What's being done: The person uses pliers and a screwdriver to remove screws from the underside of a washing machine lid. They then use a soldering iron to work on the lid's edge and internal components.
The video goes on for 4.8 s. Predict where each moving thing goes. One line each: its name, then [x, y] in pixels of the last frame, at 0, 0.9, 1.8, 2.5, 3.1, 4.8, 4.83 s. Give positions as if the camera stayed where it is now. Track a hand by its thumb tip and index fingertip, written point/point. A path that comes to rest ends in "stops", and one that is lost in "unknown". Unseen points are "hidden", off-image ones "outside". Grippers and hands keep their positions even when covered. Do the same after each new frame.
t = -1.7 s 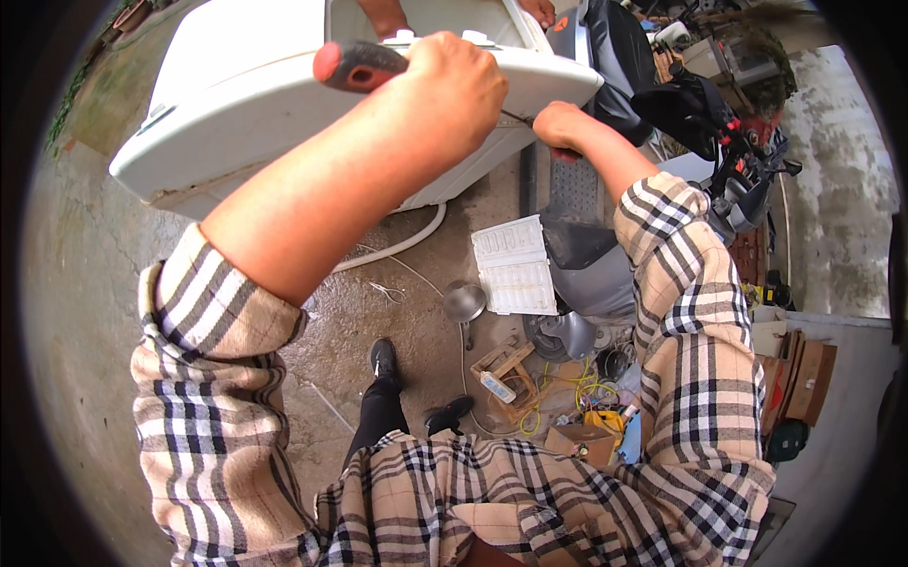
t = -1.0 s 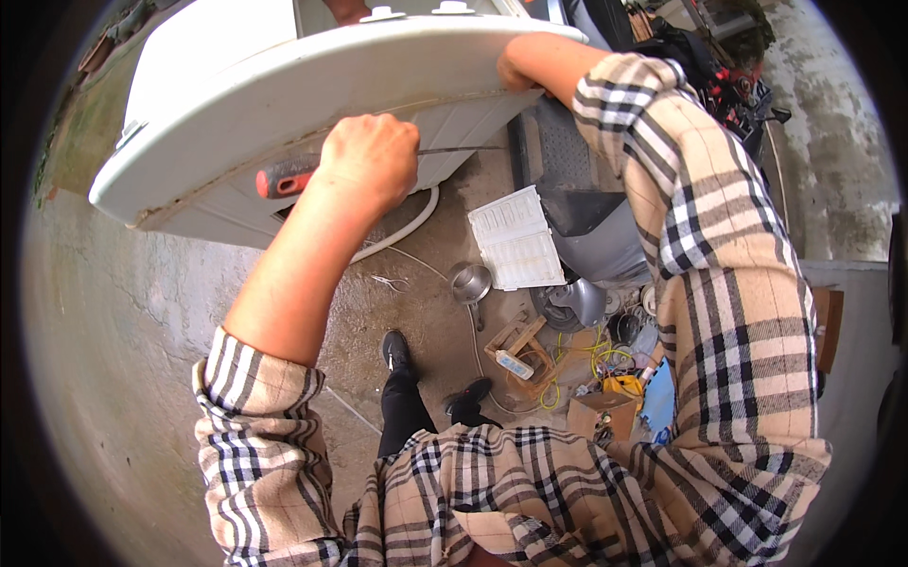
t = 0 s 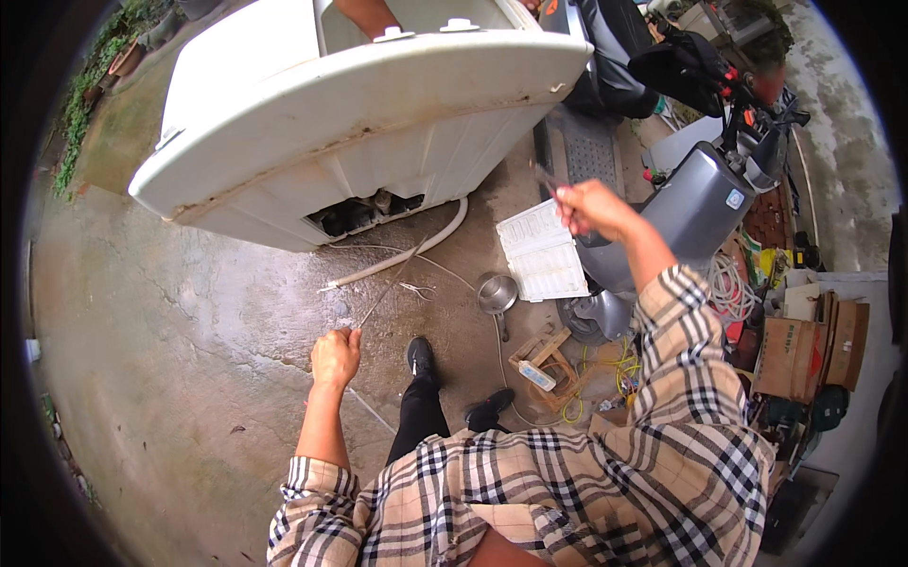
long screwdriver with red and black handle: [350, 335] [378, 335] [454, 385] [491, 419] [602, 453] hidden hidden
red-handled pliers: [558, 194] [626, 399] [528, 421] [588, 474] [592, 485] hidden hidden
left hand: [361, 332]/[354, 340] [380, 329]/[378, 347] [456, 383]/[456, 386] [493, 423]/[490, 424] [595, 453]/[600, 448] outside outside
right hand: [562, 195]/[569, 217] [624, 396]/[615, 404] [522, 421]/[517, 426] [580, 474]/[579, 474] [592, 483]/[585, 482] outside outside

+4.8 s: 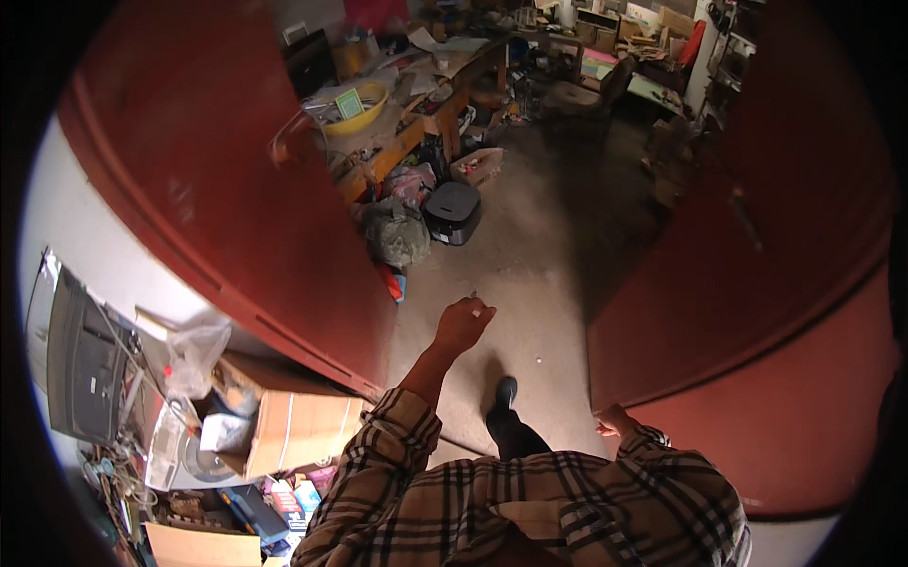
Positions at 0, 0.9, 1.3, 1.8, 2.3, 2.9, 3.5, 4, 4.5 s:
soldering iron with orange cord: hidden hidden hidden hidden [486, 9] [493, 12] [529, 31] [591, 97] [597, 51]
left hand: [481, 318]/[473, 322] [452, 176]/[448, 177] [480, 132]/[475, 138] [481, 111]/[482, 115] [490, 70]/[490, 75] [503, 9]/[499, 20] [533, 41]/[537, 41] [605, 95]/[605, 99] [605, 37]/[605, 42]
right hand: [594, 415]/[594, 420] [570, 164]/[570, 169] [543, 87]/[544, 92] [507, 24]/[508, 26] [487, 4]/[487, 9] [508, 12]/[503, 16] [512, 87]/[513, 87] [572, 127]/[572, 127] [581, 1]/[584, 3]

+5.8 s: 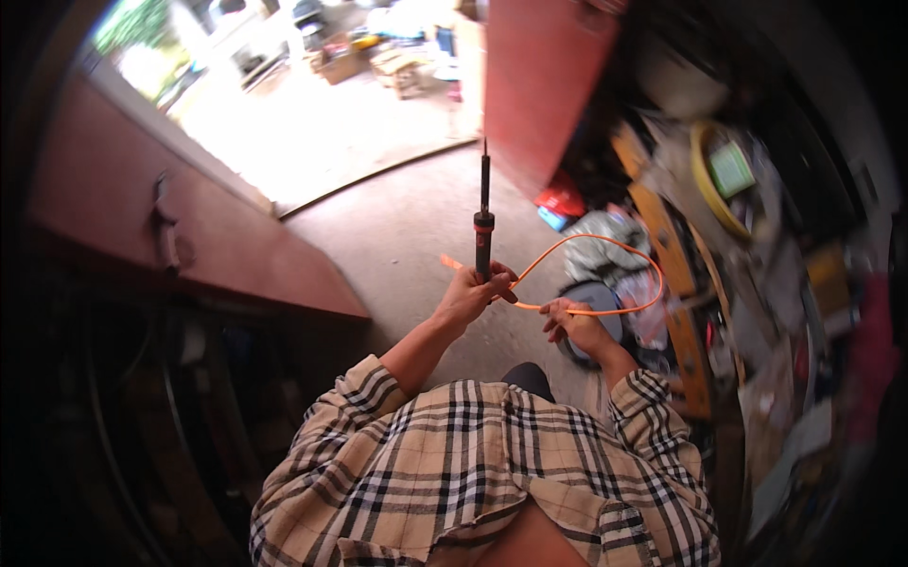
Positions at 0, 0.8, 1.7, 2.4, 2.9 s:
soldering iron with orange cord: [484, 234] [330, 90] outside [226, 7] [246, 7]
left hand: [508, 276]/[513, 279] [336, 118]/[341, 124] outside [234, 10]/[230, 15] [250, 9]/[248, 10]
right hand: [553, 305]/[542, 313] [457, 137]/[440, 143] [381, 8]/[378, 12] outside outside/[365, 1]

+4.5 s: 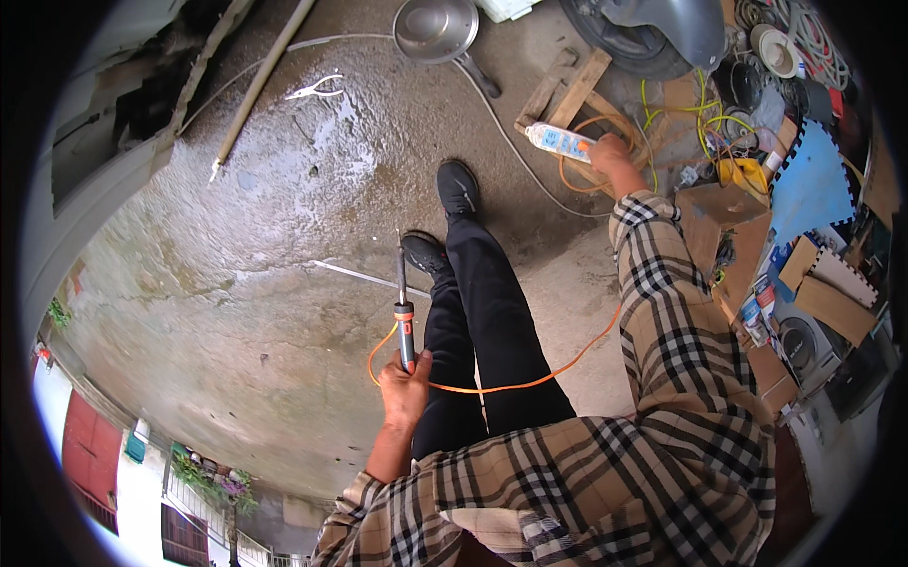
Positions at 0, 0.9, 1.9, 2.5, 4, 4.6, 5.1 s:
soldering iron with orange cord: [404, 319] [411, 292] [419, 314] [407, 337] [120, 441] [89, 459] [72, 436]
white and blue power strip: [563, 143] [540, 163] [539, 152] [554, 165] [538, 221] stops
left hand: [427, 356]/[418, 374] [425, 326]/[409, 348] [435, 345]/[424, 363] [421, 374]/[412, 389] [181, 477]/[174, 458] [128, 449]/[121, 433] unknown
right hand: [592, 155]/[598, 153] [571, 166]/[576, 167] [561, 153]/[574, 157] [568, 177]/[586, 176] [153, 491]/[148, 469] [116, 482]/[115, 471] [96, 464]/[109, 456]

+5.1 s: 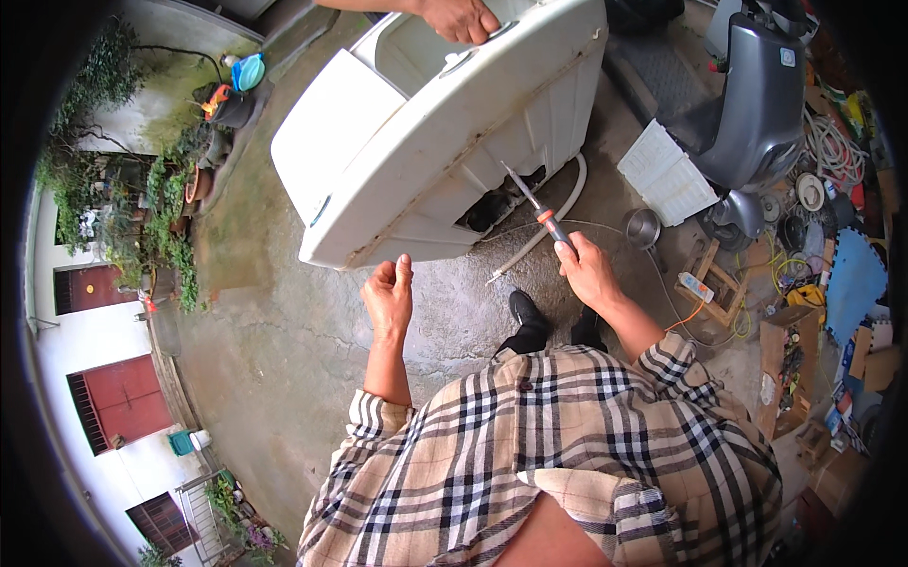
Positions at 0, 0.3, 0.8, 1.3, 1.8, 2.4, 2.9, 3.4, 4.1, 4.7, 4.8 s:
soldering iron with orange cord: [549, 221] [566, 231] [607, 269] [599, 278] [608, 287] [623, 282] hidden hidden hidden hidden hidden
left hand: [408, 254]/[405, 282] [409, 210]/[409, 235] [509, 207]/[495, 222] [524, 218]/[519, 216] [396, 187]/[390, 212] [375, 119]/[365, 125] [405, 149]/[395, 159] [415, 145]/[399, 156] [415, 153]/[401, 164] stops
right hand: [558, 244]/[567, 252] [568, 259]/[583, 266] [617, 285]/[614, 307] [611, 296]/[611, 314] [611, 305]/[625, 312] [622, 295]/[631, 305] [589, 262]/[592, 276] [582, 267]/[586, 280] [584, 267]/[586, 280] [580, 275]/[583, 288] [579, 274]/[582, 286]

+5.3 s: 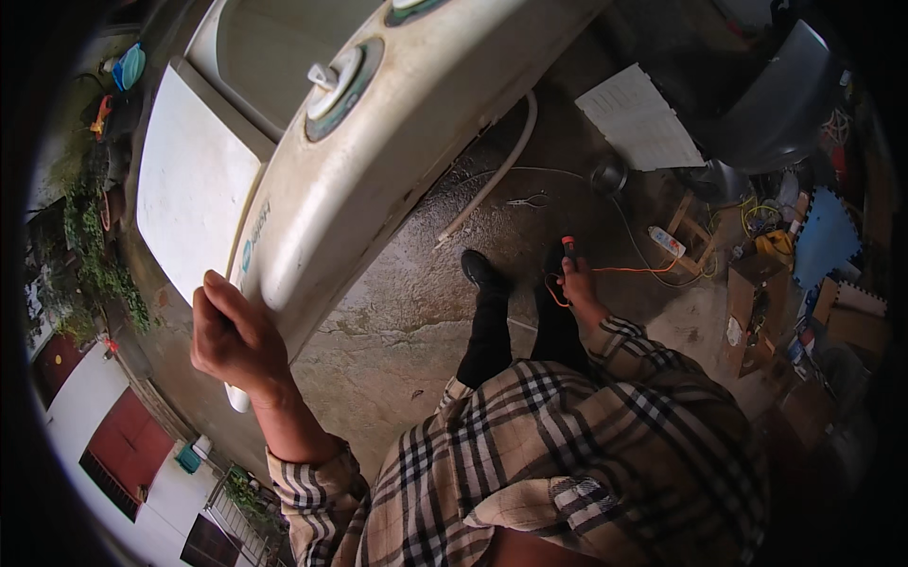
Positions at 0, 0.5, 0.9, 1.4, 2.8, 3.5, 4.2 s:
soldering iron with orange cord: [569, 248] [591, 283] [595, 311] [692, 287] [566, 200] [563, 196] [540, 199]
left hand: [207, 274]/[232, 307] [221, 271]/[243, 296] [544, 341]/[528, 352] [534, 350]/[522, 352] [540, 230]/[532, 225] [535, 218]/[527, 216] [495, 173]/[493, 173]
right hand: [564, 260]/[562, 268] [596, 309]/[592, 307] [603, 337]/[603, 333] [686, 299]/[682, 303] [557, 212]/[564, 212] [559, 206]/[560, 207] [547, 215]/[543, 213]

